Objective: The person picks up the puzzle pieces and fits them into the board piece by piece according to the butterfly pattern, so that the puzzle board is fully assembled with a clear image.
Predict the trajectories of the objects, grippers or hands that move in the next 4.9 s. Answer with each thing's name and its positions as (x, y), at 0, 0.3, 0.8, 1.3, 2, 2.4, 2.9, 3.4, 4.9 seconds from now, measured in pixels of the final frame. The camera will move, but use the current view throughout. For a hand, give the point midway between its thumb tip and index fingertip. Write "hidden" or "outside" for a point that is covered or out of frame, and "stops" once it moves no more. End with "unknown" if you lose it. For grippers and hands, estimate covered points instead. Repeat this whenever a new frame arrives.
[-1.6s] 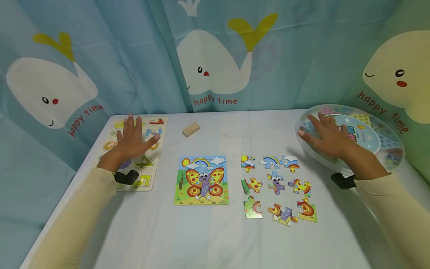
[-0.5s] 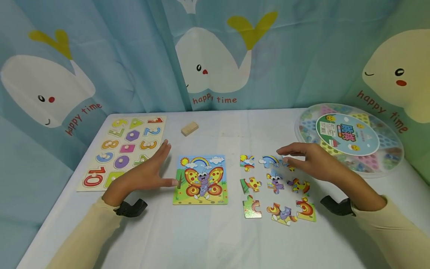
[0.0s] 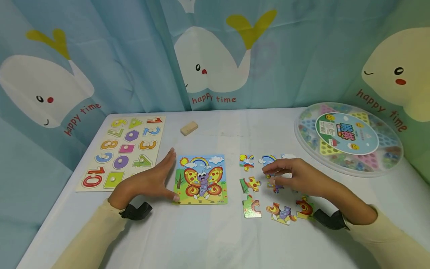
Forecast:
green corner puzzle piece: (251, 208) (251, 208) (251, 208) (250, 209) (249, 209) (250, 209) (250, 209) (250, 208) (210, 196)
right hand: (275, 177) (269, 187) (259, 200) (256, 202) (256, 207) (257, 204) (257, 203) (257, 202) (214, 187)

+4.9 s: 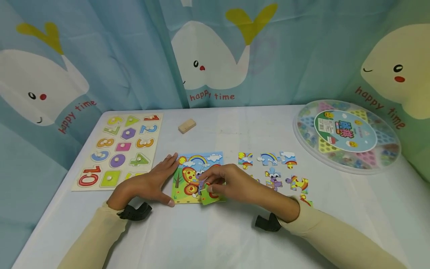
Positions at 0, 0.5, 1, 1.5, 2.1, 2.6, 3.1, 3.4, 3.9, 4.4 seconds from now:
green corner puzzle piece: (209, 195) (196, 189) (190, 184) (183, 189) stops
right hand: (213, 185) (202, 181) (197, 176) (192, 181) stops

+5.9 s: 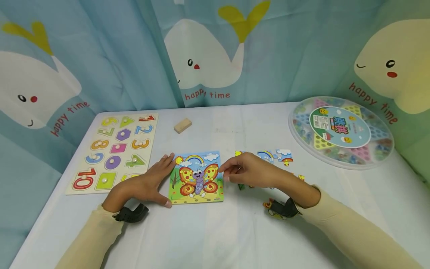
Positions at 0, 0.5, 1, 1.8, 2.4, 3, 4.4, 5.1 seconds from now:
right hand: (232, 176) (253, 184) (270, 190) (285, 200) (281, 204) (277, 208) (277, 210) (274, 201)

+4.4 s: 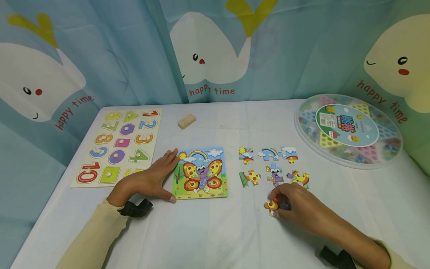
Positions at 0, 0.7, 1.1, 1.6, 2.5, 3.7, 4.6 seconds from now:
butterfly lower body puzzle piece: (276, 206) (274, 204) (270, 192) (262, 187) (242, 185) (214, 185) (202, 184)
right hand: (282, 208) (279, 199) (275, 188) (267, 182) (249, 180) (220, 180) (208, 177)

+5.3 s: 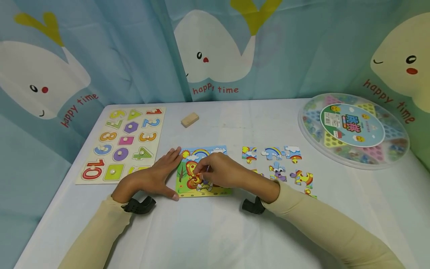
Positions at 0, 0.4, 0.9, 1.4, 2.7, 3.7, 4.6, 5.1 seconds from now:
right hand: (207, 177) (205, 179) (204, 179) (203, 179) (211, 174) (243, 166) (262, 181) (278, 187)

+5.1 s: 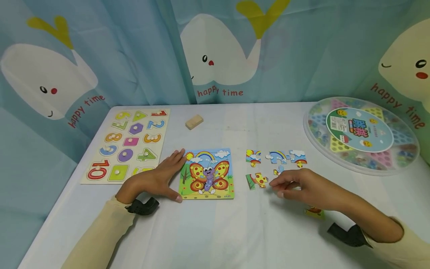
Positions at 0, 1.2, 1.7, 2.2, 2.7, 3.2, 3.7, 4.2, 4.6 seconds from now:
right hand: (283, 191) (318, 203) (332, 203) (333, 206) (323, 205) (314, 207) stops

